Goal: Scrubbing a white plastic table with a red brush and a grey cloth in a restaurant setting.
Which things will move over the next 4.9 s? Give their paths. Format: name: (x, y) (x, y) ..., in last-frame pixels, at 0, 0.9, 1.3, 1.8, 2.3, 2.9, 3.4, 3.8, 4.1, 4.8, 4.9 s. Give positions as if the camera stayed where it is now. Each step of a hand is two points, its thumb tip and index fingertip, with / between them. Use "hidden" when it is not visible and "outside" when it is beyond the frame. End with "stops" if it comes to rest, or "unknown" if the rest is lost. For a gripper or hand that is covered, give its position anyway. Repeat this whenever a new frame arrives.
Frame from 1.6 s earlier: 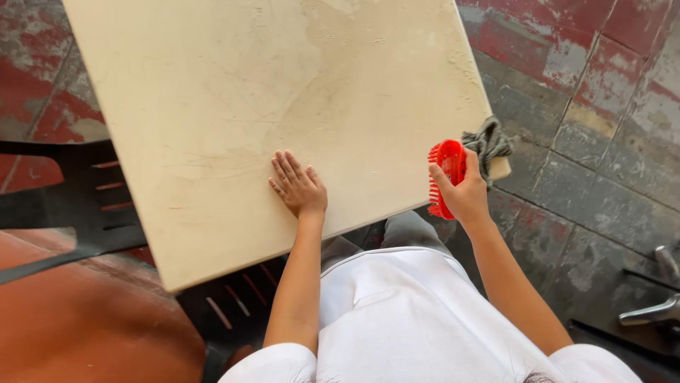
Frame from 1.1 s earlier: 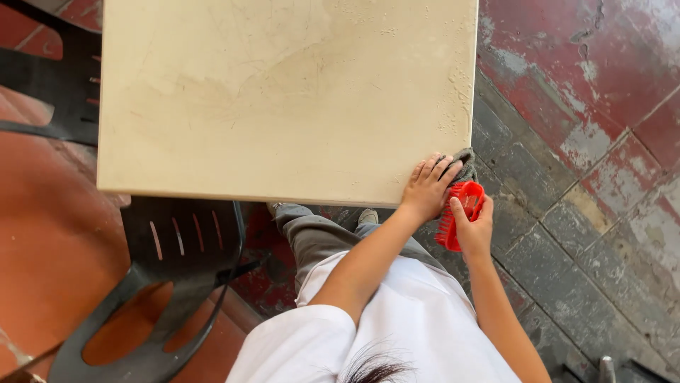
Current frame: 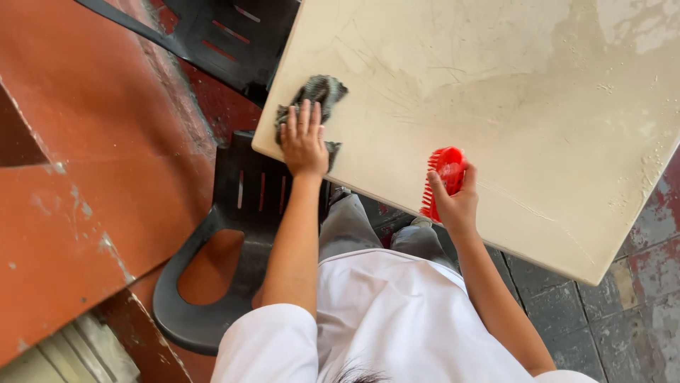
red scrub brush: (444, 182) (359, 173) (369, 183) (360, 157) (334, 168) (359, 164) (399, 177) (417, 179) (474, 209) (350, 186) (330, 175)
grey cloth: (311, 115) (263, 82) (263, 82) (270, 83) (275, 82) (277, 87) (285, 94) (291, 103) (415, 161) (263, 116) (253, 109)
left hand: (322, 126)/(317, 103) (287, 104)/(285, 86) (286, 103)/(284, 86) (288, 103)/(287, 88) (289, 102)/(288, 88) (290, 103)/(289, 89) (291, 105)/(289, 91) (297, 113)/(293, 97) (424, 176)/(426, 156) (282, 130)/(277, 110) (272, 125)/(269, 105)
right hand: (436, 172)/(455, 162) (346, 177)/(368, 151) (357, 187)/(377, 160) (344, 162)/(367, 138) (323, 181)/(331, 150) (351, 170)/(363, 144) (387, 178)/(409, 158) (404, 179)/(429, 161) (465, 192)/(489, 186) (341, 198)/(347, 165) (324, 189)/(325, 157)

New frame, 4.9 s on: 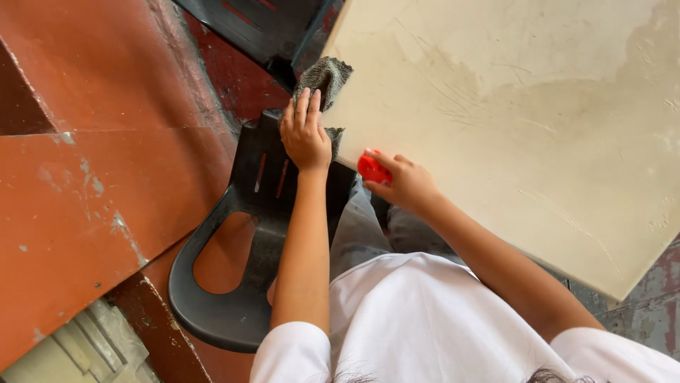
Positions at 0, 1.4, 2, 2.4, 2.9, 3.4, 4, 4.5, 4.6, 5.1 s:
red scrub brush: (375, 172) (349, 90) (362, 142) (381, 143) (388, 85) (379, 89) (385, 140) (406, 104) (425, 90) (368, 129)
grey cloth: (319, 100) (310, 91) (312, 86) (317, 85) stops
left hand: (317, 113)/(316, 90) (303, 106)/(301, 81) (308, 102)/(309, 80) (314, 99)/(319, 79) (315, 102)/(328, 82) stops
right hand: (368, 187)/(371, 152) (335, 108)/(348, 72) (358, 148)/(378, 121) (365, 146)/(386, 122) (369, 89)/(391, 60) (362, 97)/(380, 66) (366, 143)/(384, 108) (392, 108)/(409, 82) (406, 92)/(432, 63) (361, 124)/(372, 101)

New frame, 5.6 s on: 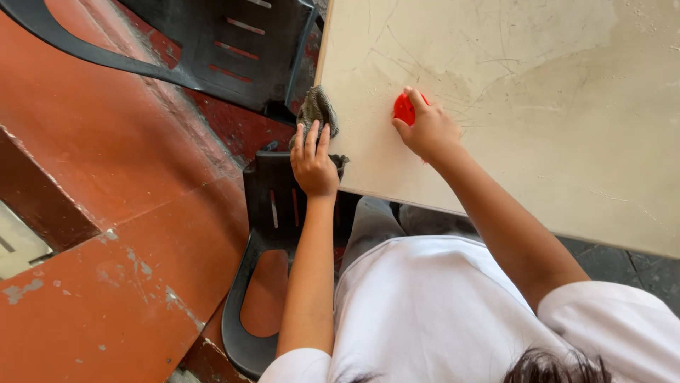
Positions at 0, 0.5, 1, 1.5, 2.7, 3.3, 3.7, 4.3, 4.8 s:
red scrub brush: (412, 115) (369, 167) (571, 214) (605, 244) (540, 171) (510, 181) (527, 173) (479, 191) (555, 182)
grey cloth: (318, 127) (320, 129) (345, 144) (583, 195) (433, 129) stops
left hand: (318, 148)/(326, 129) (320, 147)/(327, 129) (354, 150)/(359, 127) (586, 214)/(609, 199) (431, 147)/(448, 122) stops
right hand: (388, 129)/(398, 107) (360, 169)/(363, 145) (564, 196)/(592, 182) (594, 246)/(623, 233) (525, 175)/(560, 158) (493, 187)/(517, 167) (497, 182)/(519, 166) (464, 203)/(482, 178) (539, 181)/(568, 166)

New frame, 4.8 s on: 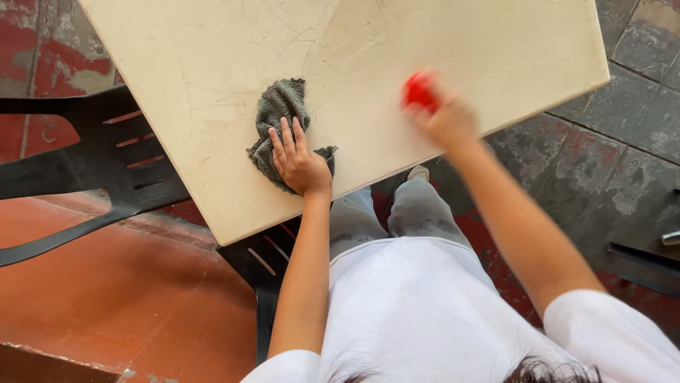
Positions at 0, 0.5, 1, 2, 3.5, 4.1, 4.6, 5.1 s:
red scrub brush: (424, 98) (482, 119) (489, 129) (446, 120) (470, 149) (551, 125) (569, 105) (521, 80)
grey cloth: (285, 134) (288, 130) (292, 129) (396, 120) (401, 113) (438, 98) stops
left hand: (300, 146)/(295, 116) (301, 144)/(297, 116) (302, 145)/(297, 115) (404, 134)/(416, 111) (411, 126)/(419, 102) (446, 115)/(456, 89) stops
right hand: (409, 108)/(425, 75) (466, 122)/(497, 96) (468, 130)/(500, 109) (436, 130)/(451, 94) (456, 165)/(468, 131) (542, 123)/(562, 100) (560, 104)/(573, 93) (518, 95)/(538, 76)

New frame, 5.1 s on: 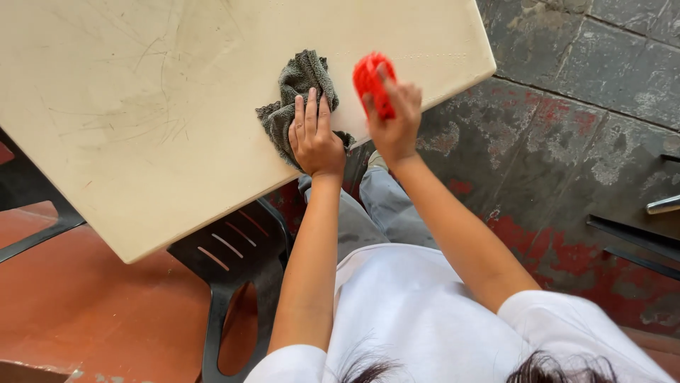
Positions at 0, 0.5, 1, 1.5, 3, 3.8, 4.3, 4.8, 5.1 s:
red scrub brush: (375, 86) (391, 133) (413, 135) (427, 98) (457, 123) (516, 20) outside outside outside
grey cloth: (302, 109) (303, 115) (301, 109) (298, 110) (275, 97) (302, 92) (295, 91) outside outside
left hand: (317, 125)/(321, 98) (317, 124)/(322, 97) (314, 121)/(319, 94) (314, 124)/(320, 97) (299, 92)/(282, 65) (317, 102)/(304, 72) (306, 81)/(278, 68) outside outside
right hand: (378, 102)/(390, 82) (387, 137)/(394, 120) (408, 137)/(415, 130) (420, 100)/(429, 95) (465, 110)/(466, 102) outside outside outside outside

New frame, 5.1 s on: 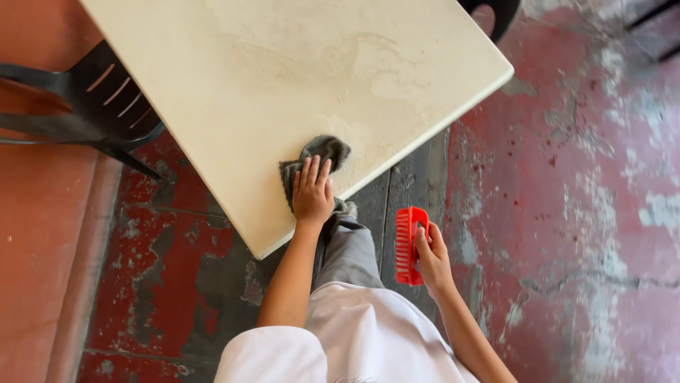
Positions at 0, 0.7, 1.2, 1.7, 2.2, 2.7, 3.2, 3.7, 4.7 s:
red scrub brush: (411, 246) (469, 123) (493, 59) (454, 41) (503, 2) outside outside outside outside
grey cloth: (313, 173) (374, 76) (381, 124) (320, 126) (412, 10) (444, 37) outside outside hidden
left hand: (330, 180)/(330, 160) (393, 75)/(382, 55) (393, 127)/(376, 112) (321, 98)/(300, 109) outside (445, 16)/(426, 23) outside outside outside
right hand: (421, 228)/(413, 222) (475, 104)/(464, 108) (490, 43)/(480, 51) (448, 23)/(437, 33) outside outside outside outside outside

